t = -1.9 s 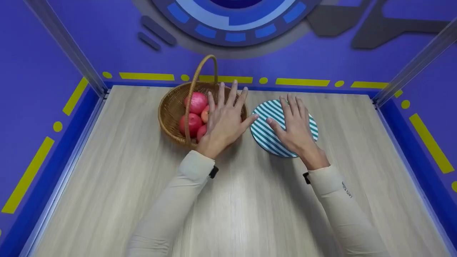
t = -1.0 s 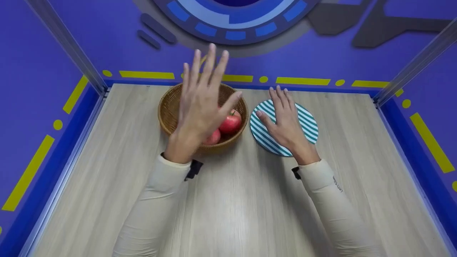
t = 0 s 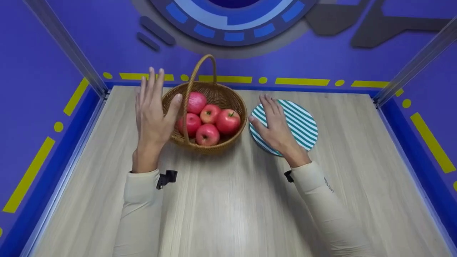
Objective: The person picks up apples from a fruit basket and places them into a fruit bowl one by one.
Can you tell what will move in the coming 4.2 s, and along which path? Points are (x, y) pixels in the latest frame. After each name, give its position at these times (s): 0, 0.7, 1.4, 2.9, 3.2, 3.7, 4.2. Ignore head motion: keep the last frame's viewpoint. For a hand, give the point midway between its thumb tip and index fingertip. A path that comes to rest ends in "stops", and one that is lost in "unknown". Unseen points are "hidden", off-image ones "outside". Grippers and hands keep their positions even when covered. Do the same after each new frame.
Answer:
wicker basket with handle: (203, 117) (203, 117) (203, 117) (202, 118) (205, 117) (209, 116) (213, 115)
left hand: (175, 85) (172, 101) (170, 112) (169, 118) (171, 117) (176, 116) (180, 115)
right hand: (258, 110) (253, 112) (246, 117) (242, 120) (244, 120) (249, 120) (253, 120)

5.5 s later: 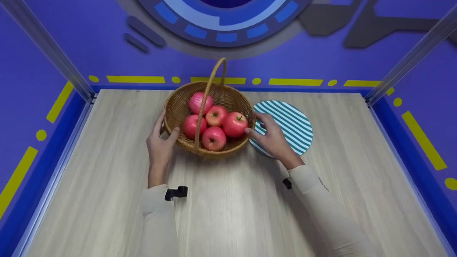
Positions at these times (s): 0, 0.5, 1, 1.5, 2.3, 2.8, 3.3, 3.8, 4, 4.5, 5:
red apple: (235, 125) (235, 125) (235, 125) (232, 123) (231, 123) (232, 120) (237, 111) (248, 102) (251, 100) (260, 96) (264, 96)
right hand: (251, 124) (244, 118) (236, 123) (237, 125) (236, 127) (235, 122) (242, 113) (253, 106) (257, 104) (264, 100) (268, 99)

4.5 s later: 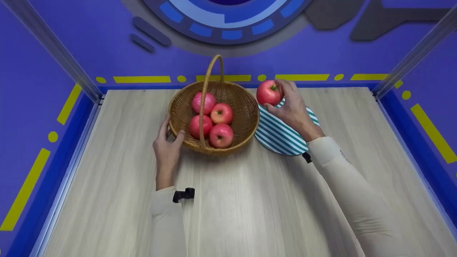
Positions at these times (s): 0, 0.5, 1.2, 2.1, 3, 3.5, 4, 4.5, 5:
red apple: (269, 94) (273, 93) (273, 94) (283, 98) (282, 101) stops
right hand: (271, 97) (274, 96) (274, 96) (285, 99) (285, 102) (285, 102) (281, 105) (278, 102) (272, 101)

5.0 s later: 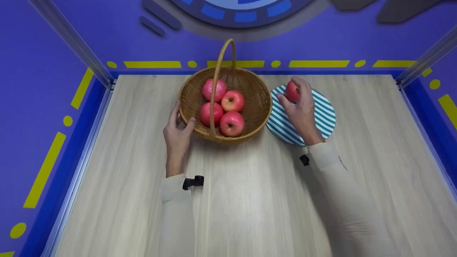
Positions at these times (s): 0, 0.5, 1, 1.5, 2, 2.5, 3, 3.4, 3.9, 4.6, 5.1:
right hand: (286, 89) (265, 95) (251, 108) (241, 114) (236, 120) (237, 124) (237, 124) (237, 126) stops

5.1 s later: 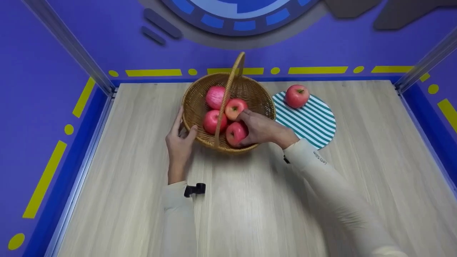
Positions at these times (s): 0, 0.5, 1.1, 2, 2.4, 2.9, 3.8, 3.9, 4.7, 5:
red apple: (237, 134) (236, 133) (235, 123) (265, 99) (279, 92) (286, 93) (284, 103) (284, 104) (280, 109) (280, 109)
right hand: (239, 135) (237, 134) (237, 125) (269, 102) (284, 96) (291, 96) (289, 104) (287, 106) (285, 112) (285, 113)

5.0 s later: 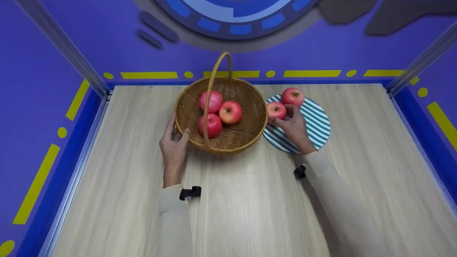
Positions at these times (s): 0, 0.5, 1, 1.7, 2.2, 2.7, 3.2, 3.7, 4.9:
right hand: (280, 115) (280, 114) (281, 112) (284, 105) (277, 101) (266, 99) (250, 101) (239, 105) (236, 117)

